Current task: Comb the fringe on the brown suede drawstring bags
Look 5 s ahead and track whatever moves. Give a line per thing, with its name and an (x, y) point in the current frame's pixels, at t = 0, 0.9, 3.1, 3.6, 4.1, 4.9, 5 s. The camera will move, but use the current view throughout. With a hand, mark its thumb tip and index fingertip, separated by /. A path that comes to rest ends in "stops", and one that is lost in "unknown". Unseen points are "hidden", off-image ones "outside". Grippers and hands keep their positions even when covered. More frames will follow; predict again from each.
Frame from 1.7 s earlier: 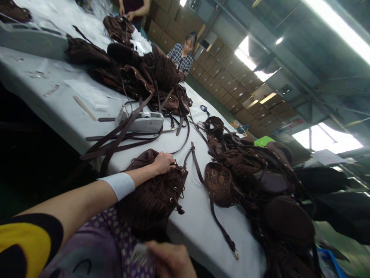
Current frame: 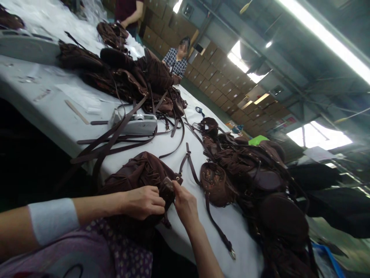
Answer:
brown suede fringed drawstring bag: (140, 189) (143, 200) (140, 206) (137, 204) (137, 205) (125, 225) (124, 229)
small pale comb: (168, 184) (143, 247) hidden hidden (178, 244) (190, 269) (186, 266)
left hand: (159, 203)/(164, 207) (169, 181)/(172, 173) (170, 206)/(178, 191) (170, 170)/(162, 166) (166, 159)/(158, 159) (128, 193)/(128, 180) (127, 201)/(126, 186)
right hand: (178, 192)/(172, 183) (152, 252)/(143, 241) unknown

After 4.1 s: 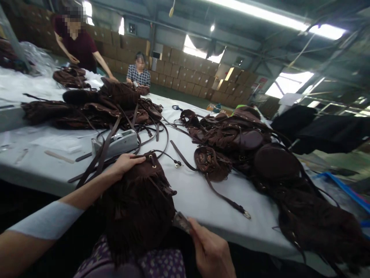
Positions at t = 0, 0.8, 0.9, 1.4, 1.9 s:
brown suede fringed drawstring bag: (139, 208) (127, 225) (127, 229) outside outside
small pale comb: (182, 222) (194, 235) (189, 233) (171, 239) (169, 242)
left hand: (148, 160)/(145, 164) (118, 197)/(117, 189) (119, 204)/(118, 195) (101, 263)/(99, 254) (92, 255)/(88, 244)
right hand: (194, 234)/(186, 219) (199, 243)/(201, 222) (193, 245)/(195, 222) (177, 263)/(173, 235) (177, 272)/(177, 239)

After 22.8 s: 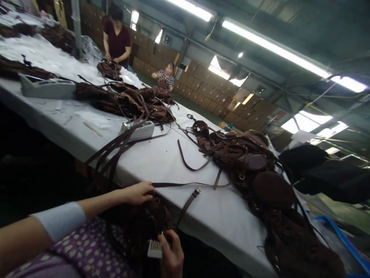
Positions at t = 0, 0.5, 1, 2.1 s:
small pale comb: (155, 249) outside outside hidden
brown suede fringed drawstring bag: (145, 224) (120, 246) (120, 224) (114, 240)
left hand: (155, 199)/(154, 197) (101, 230)/(107, 224) (110, 203)/(109, 204) (80, 221)/(88, 223)
right hand: (166, 243)/(158, 234) (146, 277)/(139, 273) outside/(122, 271) unknown

